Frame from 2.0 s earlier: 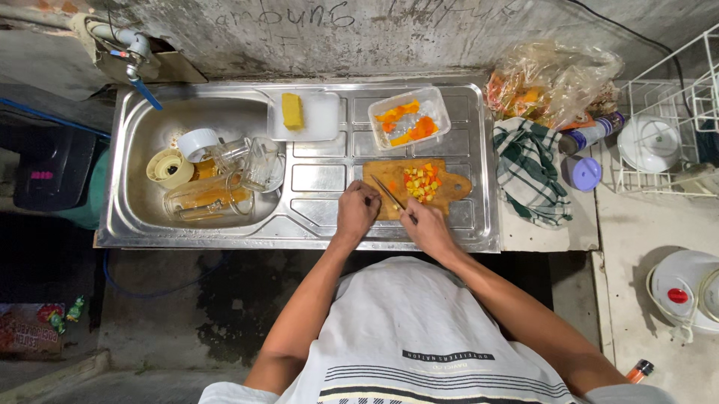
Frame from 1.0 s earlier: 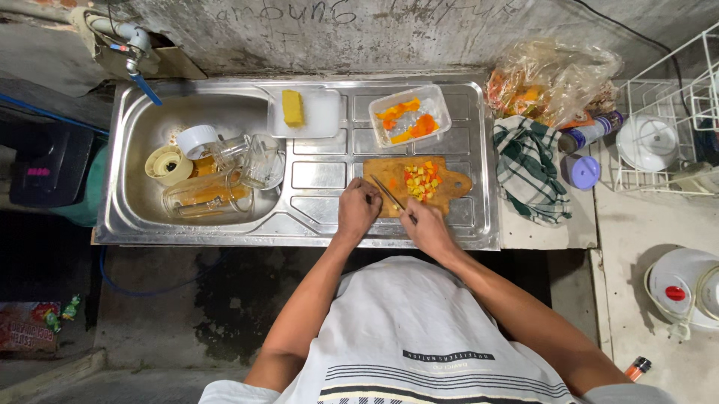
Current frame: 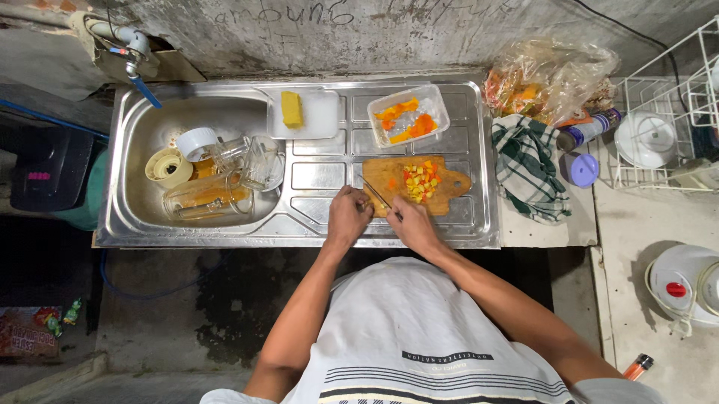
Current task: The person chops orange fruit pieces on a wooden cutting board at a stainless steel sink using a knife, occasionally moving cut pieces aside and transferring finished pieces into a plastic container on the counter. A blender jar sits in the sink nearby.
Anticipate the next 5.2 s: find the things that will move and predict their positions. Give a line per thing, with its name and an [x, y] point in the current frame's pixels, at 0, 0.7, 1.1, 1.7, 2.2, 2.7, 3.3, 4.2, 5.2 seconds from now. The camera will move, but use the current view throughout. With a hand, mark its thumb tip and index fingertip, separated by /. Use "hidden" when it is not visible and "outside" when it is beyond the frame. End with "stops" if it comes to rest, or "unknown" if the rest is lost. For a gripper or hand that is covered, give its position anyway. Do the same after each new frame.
small kitchen knife: [383, 201] [405, 191] [413, 200] [429, 208] [465, 204] [474, 175] [478, 166] [413, 201] [407, 206]
orange fruit slice: [424, 123] [424, 123] [424, 123] [424, 123] [424, 123] [424, 123] [427, 122] [384, 189] [386, 192]
left hand: [369, 207]/[366, 199] [389, 201]/[386, 193] [410, 206]/[410, 203] [401, 194]/[406, 189] [409, 198]/[413, 179] [432, 130]/[425, 122] [434, 121]/[428, 117] [384, 194]/[380, 186] [388, 195]/[389, 188]
right hand: [390, 210]/[396, 212] [408, 206]/[417, 206] [419, 213]/[422, 204] [437, 222]/[440, 214] [476, 220]/[478, 214] [480, 188]/[483, 185] [486, 180]/[488, 176] [421, 214]/[424, 210] [412, 221]/[416, 220]

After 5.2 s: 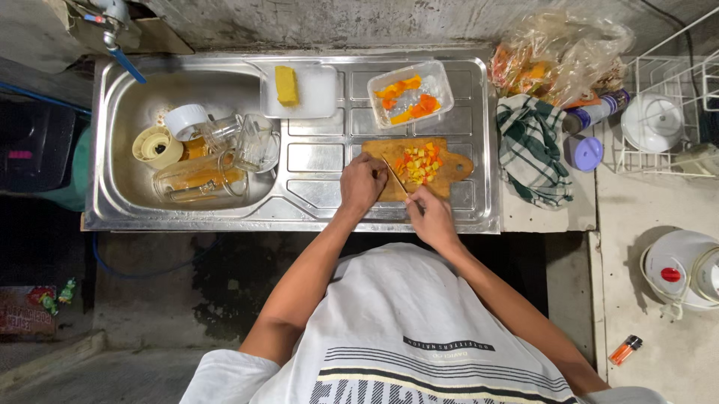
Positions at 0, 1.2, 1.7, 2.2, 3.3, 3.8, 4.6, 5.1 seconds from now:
small kitchen knife: [402, 185] [396, 176] [403, 188] [391, 175] [394, 171] [398, 187] [394, 184] [386, 177]
right hand: [407, 200]/[411, 200] [403, 191]/[407, 190] [407, 203]/[412, 204] [399, 190]/[402, 189] [398, 186]/[402, 186] [404, 201]/[409, 203] [401, 196]/[404, 196] [392, 189]/[397, 188]

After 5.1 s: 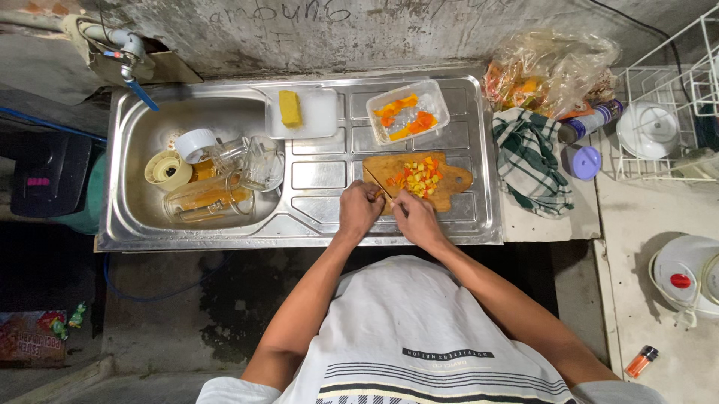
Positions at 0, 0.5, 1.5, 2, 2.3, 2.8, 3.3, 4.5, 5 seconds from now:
right hand: [393, 204]/[397, 203] [403, 214]/[408, 215] [401, 212]/[406, 214] [393, 207]/[394, 206] [396, 202]/[399, 200] [399, 215]/[403, 216] [392, 204]/[397, 203] [396, 212]/[400, 213] [393, 211]/[394, 209]

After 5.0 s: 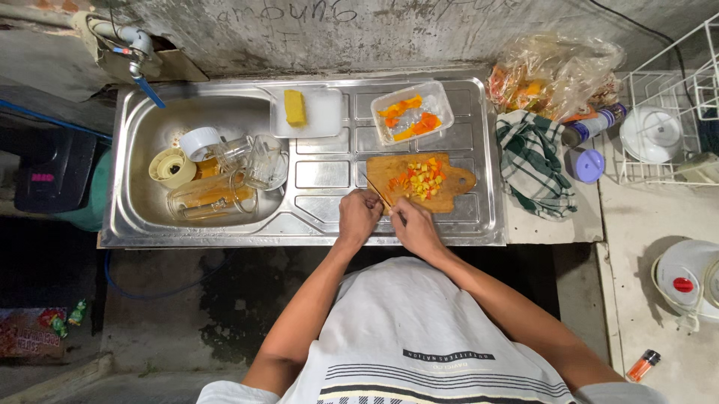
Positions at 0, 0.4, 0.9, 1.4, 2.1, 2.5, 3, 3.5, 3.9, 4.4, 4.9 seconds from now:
small kitchen knife: [384, 199] [385, 195] [390, 206] [388, 191] [399, 191] [403, 200] [416, 189] [439, 185] [456, 178] [458, 170] [433, 179]
yellow-orange fruit strip: [403, 135] [403, 135] [403, 135] [403, 135] [403, 135] [403, 135] [403, 135] [403, 135] [405, 138] [403, 134] [384, 164]
left hand: [379, 202]/[376, 198] [376, 201]/[376, 197] [377, 202]/[375, 197] [376, 200]/[375, 198] [376, 210]/[373, 205] [380, 204]/[377, 199] [385, 198]/[378, 194] [401, 136]/[400, 127] [417, 129]/[408, 117] [415, 126]/[406, 114] [381, 160]/[376, 161]
right hand: [394, 213]/[396, 211] [393, 207]/[398, 208] [396, 220]/[400, 220] [394, 204]/[397, 203] [409, 209]/[409, 207] [410, 216]/[411, 216] [422, 202]/[423, 204] [448, 196]/[448, 200] [463, 185]/[463, 189] [467, 179]/[465, 185] [441, 192]/[442, 195]

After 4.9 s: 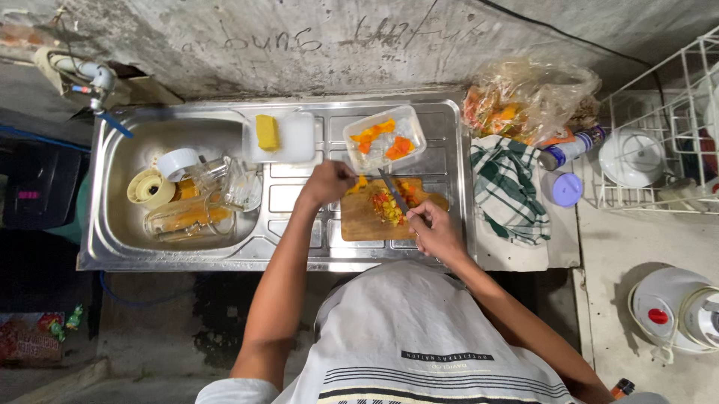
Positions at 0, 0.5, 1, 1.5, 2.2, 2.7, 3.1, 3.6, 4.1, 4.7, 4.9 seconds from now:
small kitchen knife: [401, 202] [373, 222] [374, 223] [373, 224] [371, 211] [372, 222] [365, 217] [373, 226] [372, 217] [375, 228] [363, 217]
yellow-orange fruit strip: [358, 184] [357, 213] stops
left hand: [353, 182]/[348, 182] [349, 211]/[347, 205] [358, 217]/[356, 209] stops
right hand: [408, 215]/[410, 217] [380, 238]/[383, 240] [381, 238]/[385, 240] [380, 239]/[384, 241] [377, 224]/[382, 229] [377, 234]/[383, 236] [373, 229]/[375, 227] [379, 239]/[385, 242] [378, 231]/[380, 231] [379, 238]/[385, 240] [373, 229]/[375, 228]

